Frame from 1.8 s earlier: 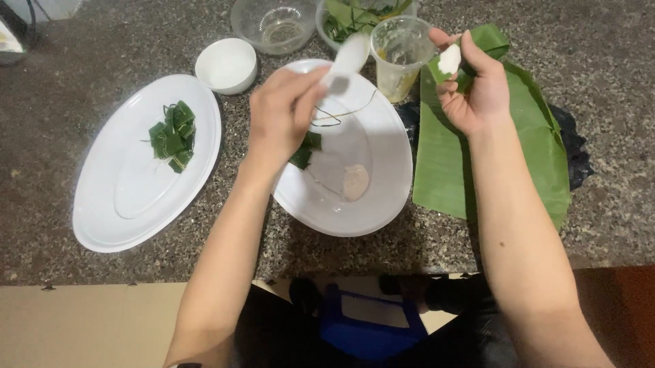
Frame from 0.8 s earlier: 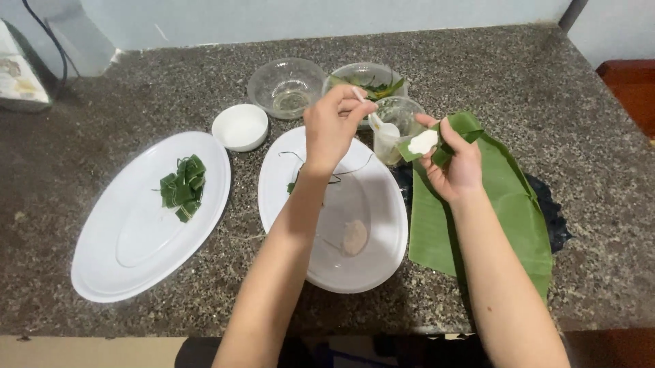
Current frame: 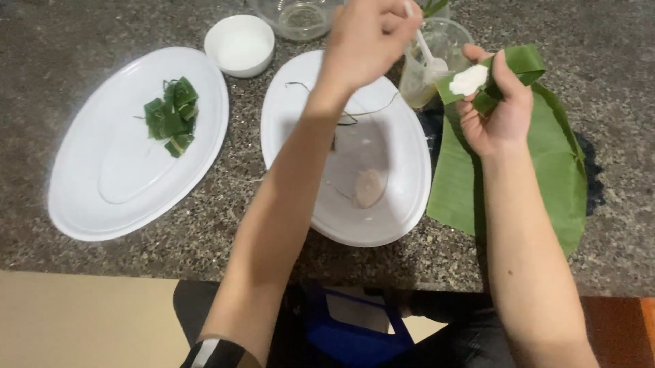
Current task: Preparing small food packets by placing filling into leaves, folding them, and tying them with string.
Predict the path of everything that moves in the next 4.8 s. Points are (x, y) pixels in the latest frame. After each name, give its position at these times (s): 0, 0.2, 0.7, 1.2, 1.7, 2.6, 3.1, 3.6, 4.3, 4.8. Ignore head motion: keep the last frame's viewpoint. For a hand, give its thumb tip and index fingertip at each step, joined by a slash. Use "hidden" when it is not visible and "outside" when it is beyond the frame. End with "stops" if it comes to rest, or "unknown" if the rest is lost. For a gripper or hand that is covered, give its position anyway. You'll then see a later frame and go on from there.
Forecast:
white plastic spoon: (424, 47) (423, 35) (422, 55) (420, 26) (432, 39) (419, 47) (419, 53) (388, 57) (343, 63) (344, 91)
banana leaf strip with white dough: (485, 79) (488, 79) (488, 78) (488, 80) (489, 78) (487, 79) (485, 80) (483, 77) (402, 108) (401, 107)
left hand: (421, 8)/(402, 42) outside/(384, 18) (420, 32)/(413, 49) outside/(365, 26) outside/(379, 35) (405, 19)/(415, 31) (416, 24)/(418, 30) unknown
right hand: (499, 55)/(465, 50) (503, 56)/(468, 53) (502, 54)/(467, 52) (501, 56)/(466, 54) (503, 55)/(471, 54) (502, 53)/(468, 54) (500, 55)/(465, 54) (492, 53)/(481, 65) (408, 88)/(404, 91) (408, 89)/(405, 93)

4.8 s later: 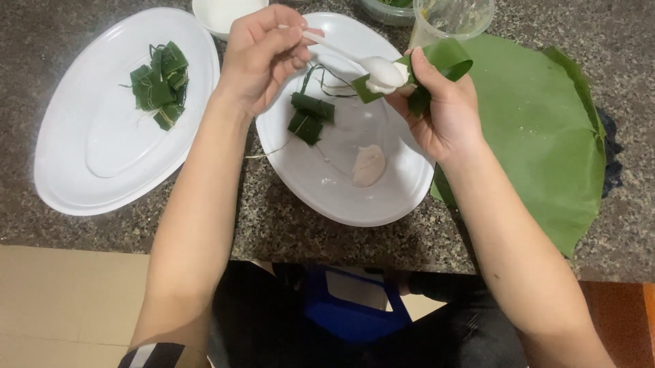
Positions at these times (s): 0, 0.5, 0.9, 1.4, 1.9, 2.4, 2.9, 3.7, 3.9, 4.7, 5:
white plastic spoon: (346, 55) (347, 57) (348, 54) (346, 42) (367, 55) (347, 63) (359, 49) (414, 24) (433, 15) (391, 44) (385, 65)
banana leaf strip with white dough: (408, 75) (413, 73) (419, 70) (422, 73) (424, 74) (431, 70) (458, 61) (500, 47) (496, 50) (465, 60) (453, 69)
left hand: (302, 30)/(305, 28) (310, 38)/(311, 34) (308, 40)/(311, 35) (297, 28)/(300, 22) (330, 27)/(328, 28) (317, 24)/(318, 30) (310, 28)/(312, 29) (446, 9)/(436, 22) outside/(408, 5) (331, 22)/(335, 13) (343, 38)/(343, 37)
right hand: (417, 53)/(413, 58) (423, 50)/(415, 65) (434, 47)/(410, 57) (432, 49)/(416, 60) (433, 47)/(432, 50) (444, 43)/(442, 50) (477, 28)/(470, 41) (519, 10)/(484, 29) (516, 11)/(513, 29) (473, 27)/(470, 43) (459, 32)/(458, 46)

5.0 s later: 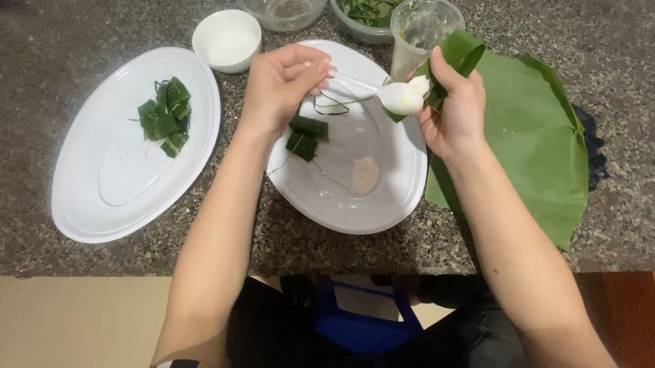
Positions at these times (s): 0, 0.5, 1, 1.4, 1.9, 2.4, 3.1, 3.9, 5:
white plastic spoon: (366, 86) (344, 71) (356, 95) (291, 67) (270, 90) stops
banana leaf strip with white dough: (432, 83) (427, 86) (411, 93) (408, 95) (405, 102) (403, 103) (398, 102) (388, 102) (388, 98)
left hand: (329, 64)/(329, 63) (299, 52)/(299, 42) (327, 83)/(332, 77) (250, 44)/(260, 27) (352, 106)/(357, 91) (379, 128)/(370, 126) (376, 108)/(369, 111) (369, 100)/(363, 103) (371, 95)/(364, 104)
right hand: (433, 51)/(434, 63) (425, 55)/(424, 67) (407, 70)/(400, 77) (409, 70)/(408, 78) (405, 74)/(400, 82) (392, 82)/(390, 93) (386, 97)/(393, 103) (390, 114)/(377, 79) (369, 111)/(372, 90)

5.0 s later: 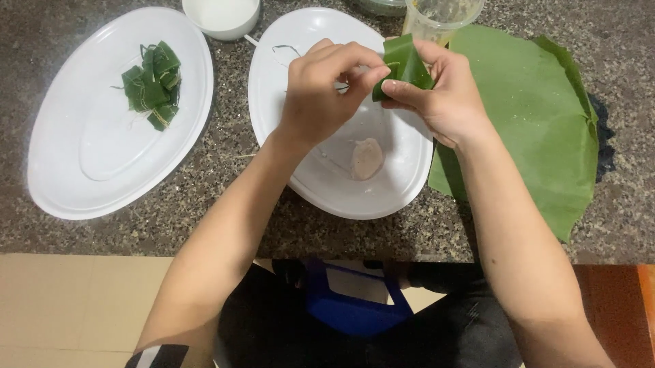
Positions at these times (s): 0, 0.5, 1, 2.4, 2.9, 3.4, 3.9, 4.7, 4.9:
banana leaf strip with white dough: (401, 72) (393, 77) (397, 82) (402, 76) (398, 72) (394, 75) (379, 67) (376, 59) (383, 58)
left hand: (384, 68)/(376, 77) (383, 78)/(381, 79) (380, 83)/(395, 78) (392, 83)/(386, 73) (390, 84)/(376, 63) (391, 82)/(371, 66) (385, 76)/(365, 40) (372, 66)/(377, 46) (383, 71)/(386, 60)
right hand: (379, 86)/(383, 63) (376, 95)/(376, 83) (378, 100)/(373, 49) (373, 103)/(398, 16) (373, 100)/(409, 7) (367, 97)/(404, 11) (376, 89)/outside (384, 75)/(400, 38) (388, 74)/(401, 44)

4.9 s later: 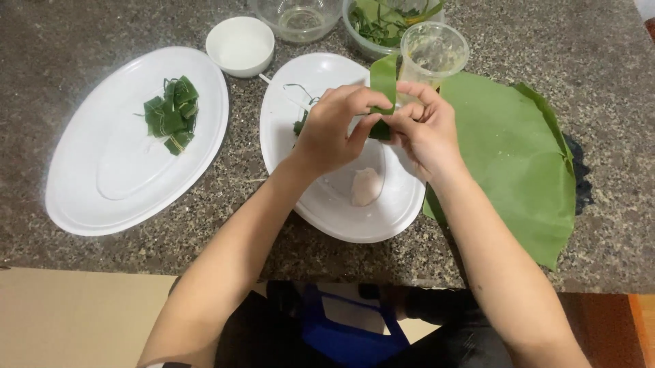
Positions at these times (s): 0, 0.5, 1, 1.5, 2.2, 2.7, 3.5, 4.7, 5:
banana leaf strip with white dough: (382, 100) (372, 112) (364, 100) (365, 107) (372, 117) (371, 119) (388, 101) (369, 134) (367, 133)
thin pale leaf-fiber string: (257, 180) hidden hidden hidden hidden hidden hidden (365, 125) (373, 115)
left hand: (382, 112)/(385, 103) (380, 143)/(378, 120) (364, 112)/(367, 95) (365, 107)/(369, 93) (365, 105)/(372, 89) (352, 108)/(367, 91) (296, 158)/(285, 154) (362, 119)/(371, 110) (369, 117)/(375, 115)
right hand: (386, 113)/(398, 88) (379, 120)/(380, 97) (374, 112)/(371, 109) (365, 120)/(366, 114) (372, 114)/(373, 111) (372, 114)/(371, 111) (391, 99)/(388, 91) (356, 138)/(367, 130) (358, 128)/(365, 122)

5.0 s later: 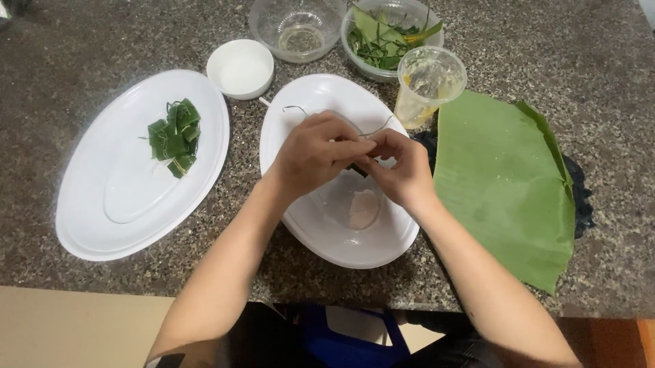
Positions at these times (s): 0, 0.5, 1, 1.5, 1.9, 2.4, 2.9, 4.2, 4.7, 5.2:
banana leaf strip with white dough: (362, 164) (371, 137) (397, 121) (382, 132) (377, 149) (370, 147) (369, 151) (374, 155) (366, 149) (364, 137)
thin pale leaf-fiber string: (367, 152) (380, 135) (384, 130) (384, 143) (382, 153) (377, 147) (379, 145) (378, 145) (376, 136) (370, 127)
left hand: (364, 149)/(370, 147) (372, 146)/(378, 141) (370, 136)/(374, 135) (366, 135)/(365, 129) (373, 153)/(374, 157) (358, 141)/(362, 137) (361, 144)/(358, 133) (370, 148)/(372, 147) (363, 139)/(353, 133) (359, 132)/(347, 135)
right hand: (354, 157)/(361, 151) (379, 138)/(385, 135) (401, 123)/(413, 121) (391, 139)/(400, 134) (387, 153)/(389, 147) (381, 149)/(386, 142) (384, 147)/(388, 141) (388, 143)/(394, 143) (383, 140)/(390, 134) (369, 147)/(381, 135)

